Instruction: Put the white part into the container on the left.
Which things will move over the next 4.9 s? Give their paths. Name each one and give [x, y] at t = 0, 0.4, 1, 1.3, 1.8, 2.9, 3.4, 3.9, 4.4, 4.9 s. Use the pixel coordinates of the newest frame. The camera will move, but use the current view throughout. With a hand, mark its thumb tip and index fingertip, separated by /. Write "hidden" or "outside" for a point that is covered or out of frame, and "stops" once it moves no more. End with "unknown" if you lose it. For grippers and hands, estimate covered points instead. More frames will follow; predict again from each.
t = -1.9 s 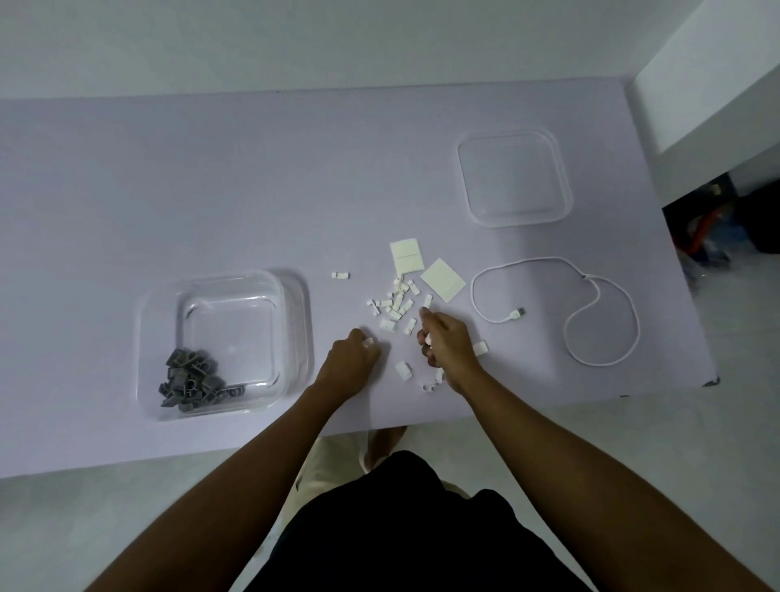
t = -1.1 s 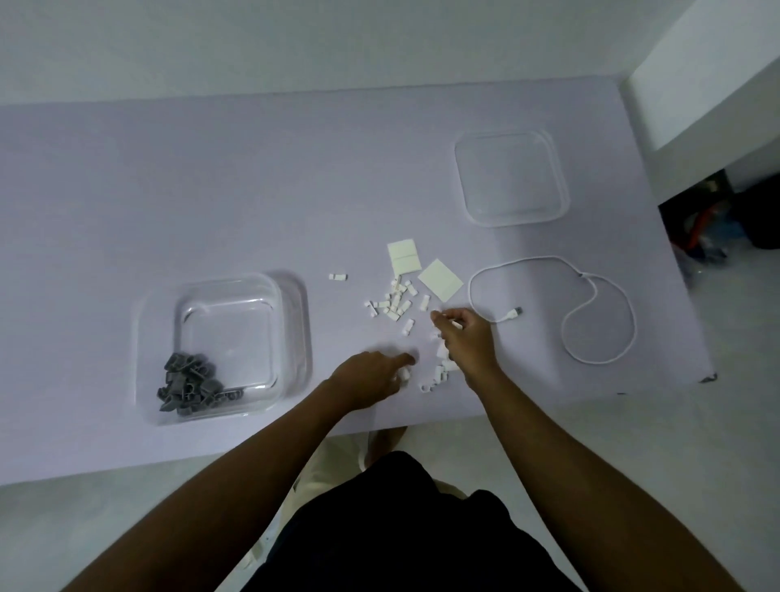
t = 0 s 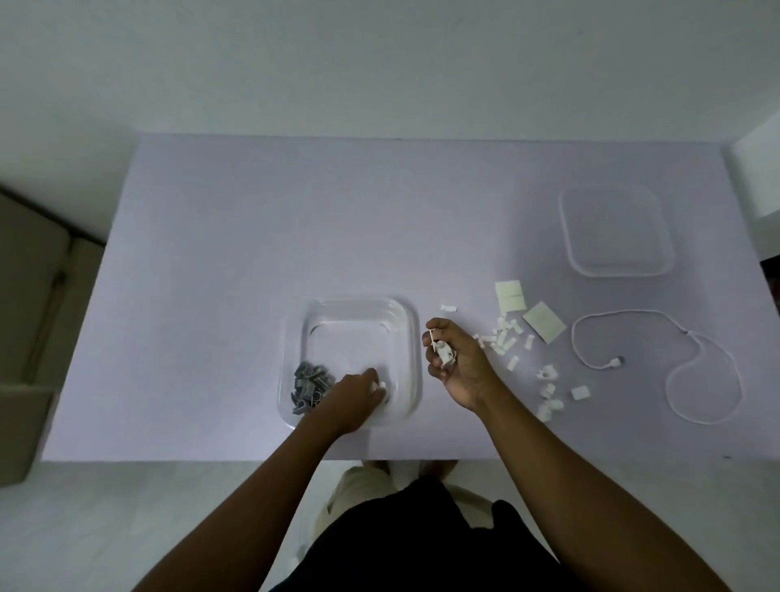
handful of white plastic clips: [442, 352] [443, 357] [430, 359] [435, 365] [378, 403] stops
few white plastic clips: [379, 387] [386, 404] [388, 404] [389, 396] stops
bunch of white plastic clips: [551, 391] [551, 391] [551, 391] [551, 391] [551, 391] [551, 391] [551, 391] [551, 391] [566, 400] [605, 403]
left hand: [385, 390]/[376, 390] [389, 389]/[382, 401] [393, 391]/[379, 400] [394, 398]/[382, 388] [311, 335]/[298, 311] [400, 330]/[394, 304] [553, 427]/[537, 395] [522, 395]/[521, 403] [550, 407]/[535, 399] [529, 386]/[518, 382]
right hand: [431, 336]/[426, 329] [430, 337]/[421, 326] [417, 340]/[410, 332] [422, 346]/[413, 339] [362, 375]/[358, 375] [487, 375]/[478, 363] [592, 418]/[582, 389] [594, 401]/[590, 397] [572, 408]/[575, 400] [596, 371]/[602, 392]

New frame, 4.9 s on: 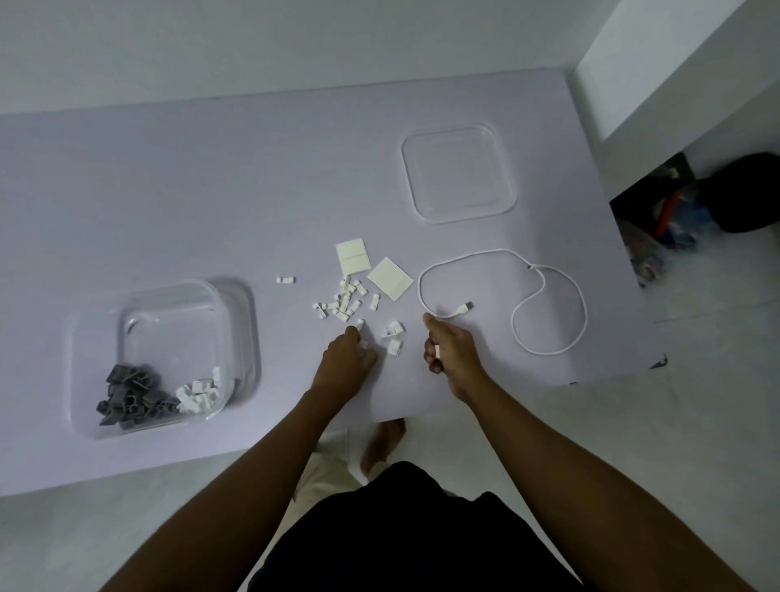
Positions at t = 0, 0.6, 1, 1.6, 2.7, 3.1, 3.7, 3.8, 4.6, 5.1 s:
bunch of white plastic clips: [438, 352] [412, 328] [424, 334] [440, 339] [271, 343] [184, 345] [100, 406] [100, 406] [100, 406] [117, 399]
left hand: [369, 348]/[360, 345] [387, 334]/[384, 317] [391, 325]/[381, 333] [386, 344]/[373, 332] [193, 331]/[194, 351] [189, 390]/[195, 382] [115, 367]/[132, 357] [90, 359]/[104, 349] [101, 375]/[88, 336] [101, 372]/[70, 330]
right hand: [426, 320]/[432, 340] [408, 338]/[406, 322] [418, 340]/[428, 328] [440, 329]/[423, 330] [318, 314]/[323, 325] [216, 324]/[216, 338] [163, 353]/[180, 359] [153, 361]/[174, 363] [183, 386]/[188, 366] [169, 382]/[169, 356]

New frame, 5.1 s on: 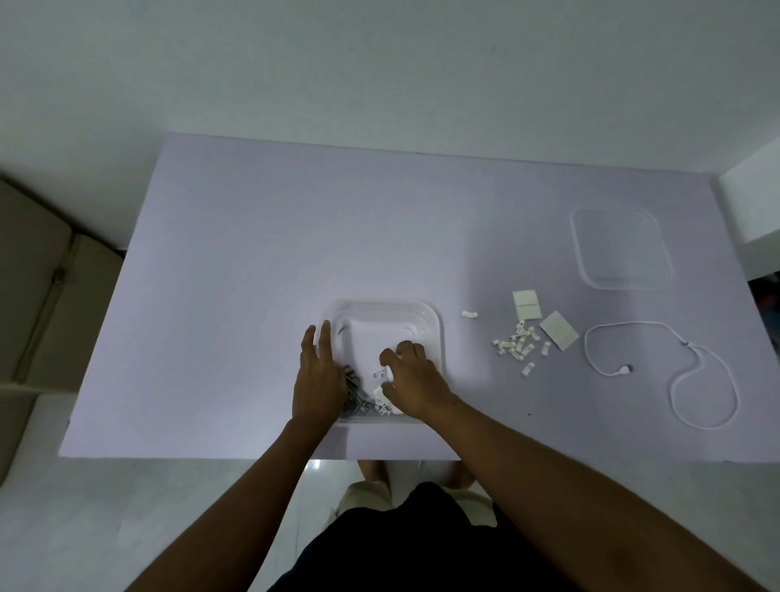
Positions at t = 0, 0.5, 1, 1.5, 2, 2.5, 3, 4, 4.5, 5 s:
bunch of white plastic clips: [384, 393] [382, 397] [405, 391] stops
bunch of small white plastic clips: [520, 343] [520, 343] [520, 343] [520, 343] [520, 343] [516, 343] [508, 347] [575, 339] [574, 353] [585, 356]
left hand: [336, 365]/[326, 326] [339, 370]/[332, 337] [375, 355]/[357, 320] [487, 333]/[497, 313] [478, 324]/[480, 319] [482, 328]/[480, 325] [477, 328]/[480, 330] [509, 350]/[500, 335] [503, 342]/[497, 332] [497, 333]/[493, 331]
right hand: [386, 386]/[383, 363] [385, 385]/[388, 366] [422, 346]/[422, 340] [549, 363]/[542, 338] [537, 341]/[516, 329] [523, 344]/[511, 322] [518, 356]/[509, 348] [578, 343]/[573, 337] [572, 326]/[577, 353] [575, 344]/[575, 347]

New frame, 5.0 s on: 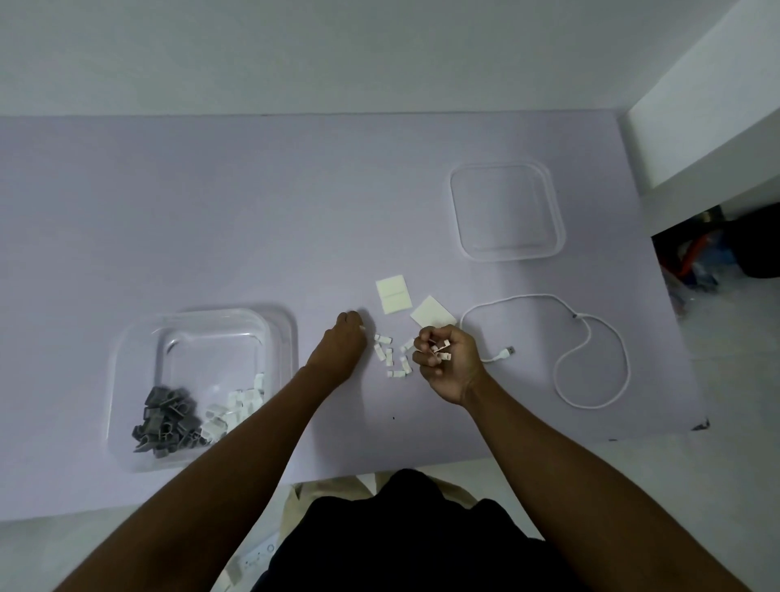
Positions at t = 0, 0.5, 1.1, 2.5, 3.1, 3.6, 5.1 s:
bunch of small white plastic clips: [440, 350] [445, 358] [446, 355] [432, 340] [432, 352] [432, 361] [452, 339]
few small white plastic clips: [357, 342] [352, 343] [339, 331] hidden [359, 336] [383, 354] [374, 343]
left hand: [354, 329]/[354, 326] [346, 332]/[350, 334] [355, 316]/[349, 331] [384, 323]/[381, 334] [370, 331]/[369, 340] [383, 359]/[382, 348] [394, 344]/[392, 358]
right hand: [432, 337]/[427, 342] [439, 341]/[432, 347] [437, 333]/[432, 345] [410, 340]/[421, 339] [443, 330]/[445, 351] [412, 368]/[413, 339] [444, 321]/[451, 331]

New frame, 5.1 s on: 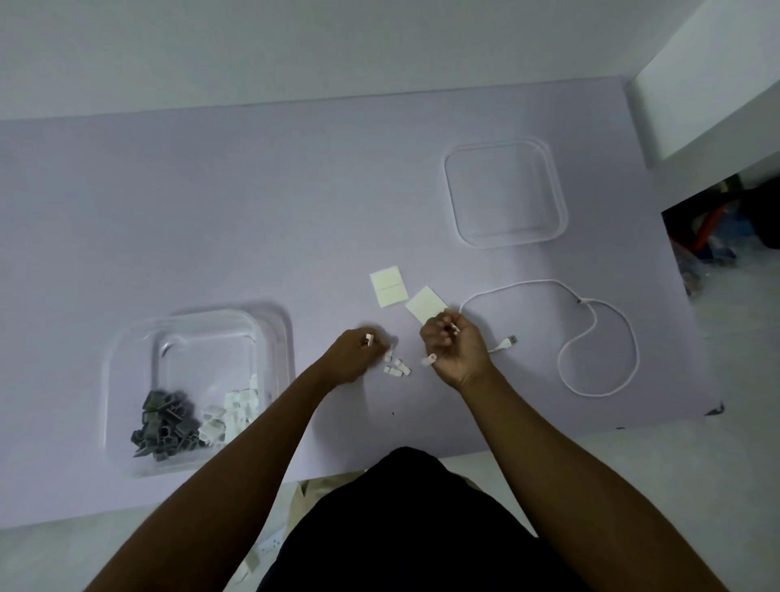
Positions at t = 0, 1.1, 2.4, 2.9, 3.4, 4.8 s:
bunch of small white plastic clips: [448, 332] [416, 346] [397, 374] [397, 373] [375, 381] [200, 364]
few small white plastic clips: [368, 339] hidden hidden hidden [273, 338] [175, 369]
left hand: [389, 339]/[388, 354] [379, 320]/[363, 345] [354, 336]/[334, 349] [337, 347]/[322, 368] [262, 323]/[253, 352] [103, 342]/[138, 353]
right hand: [440, 313]/[447, 323] [406, 352]/[409, 339] [385, 373]/[396, 371] [391, 372]/[397, 379] [367, 364]/[358, 367] [179, 332]/[179, 350]

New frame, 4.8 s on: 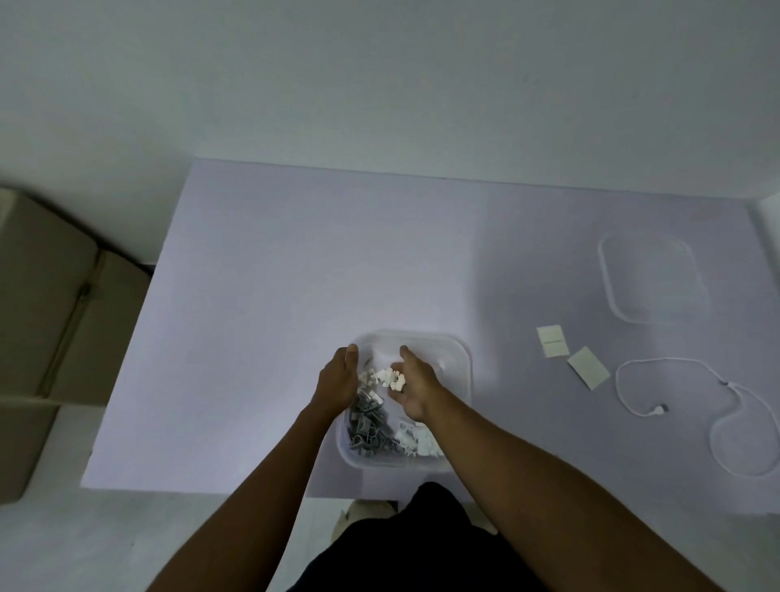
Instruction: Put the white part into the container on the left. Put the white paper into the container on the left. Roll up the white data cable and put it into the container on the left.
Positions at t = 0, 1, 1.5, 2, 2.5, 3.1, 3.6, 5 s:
pale paper square with a center line: [552, 341] [552, 341] [559, 341] [551, 361] [501, 333] [409, 363] [414, 363] [479, 368]
plain pale paper square: [589, 367] [589, 367] [584, 363] [603, 373] [541, 349] [442, 368] [442, 367] [497, 372]
white data cable: [723, 383] [723, 383] [723, 383] [723, 383] [723, 383] [723, 383] [723, 383] [763, 382]
bunch of small white plastic clips: [391, 380] [375, 364] stops
left hand: [352, 345]/[359, 359] [557, 342]/[544, 328] [557, 353]/[546, 322] [543, 358]/[536, 344] [495, 339]/[484, 336] [396, 368]/[397, 359] [406, 370]/[398, 360] [655, 384]/[658, 364]
right hand: [398, 348]/[388, 364] [584, 375]/[592, 363] [582, 380]/[597, 356] [601, 376]/[609, 383] [539, 357]/[536, 354] [451, 382]/[453, 379] [461, 373]/[457, 358] [687, 384]/[683, 394]

